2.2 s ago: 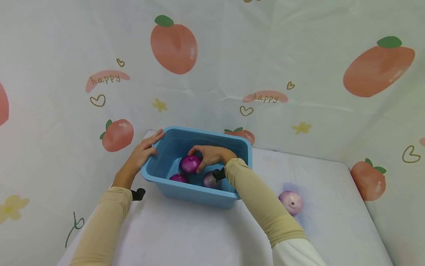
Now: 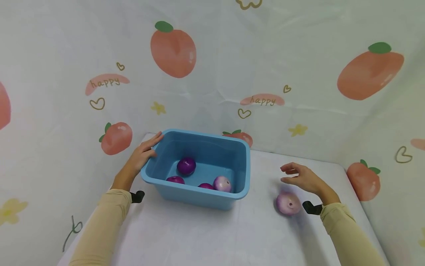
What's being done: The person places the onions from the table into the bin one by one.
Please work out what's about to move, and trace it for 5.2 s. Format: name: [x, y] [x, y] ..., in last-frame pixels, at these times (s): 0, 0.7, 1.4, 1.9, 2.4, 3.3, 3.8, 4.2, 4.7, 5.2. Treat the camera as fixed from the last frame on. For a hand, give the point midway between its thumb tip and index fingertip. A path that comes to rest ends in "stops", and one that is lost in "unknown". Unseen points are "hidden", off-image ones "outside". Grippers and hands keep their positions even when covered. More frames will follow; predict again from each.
purple and white onion: [288, 203] [287, 203] [279, 195] [284, 182] [282, 171] [236, 141] [202, 142] [187, 147] [191, 162] [196, 166]
right hand: [281, 175] [282, 203] [276, 192] [279, 181] [277, 164] [233, 140] [196, 141] [182, 146] [187, 162] [193, 166]

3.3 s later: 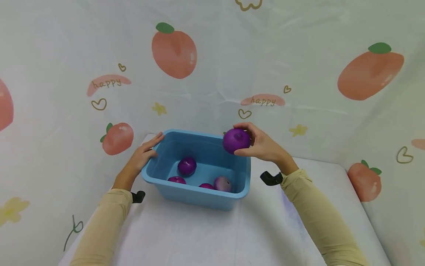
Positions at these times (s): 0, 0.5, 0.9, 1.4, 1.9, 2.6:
purple and white onion: [236, 141] [202, 142] [188, 147] [192, 162] [197, 166] [197, 176]
right hand: [233, 140] [196, 141] [183, 146] [188, 162] [193, 166] [194, 166]

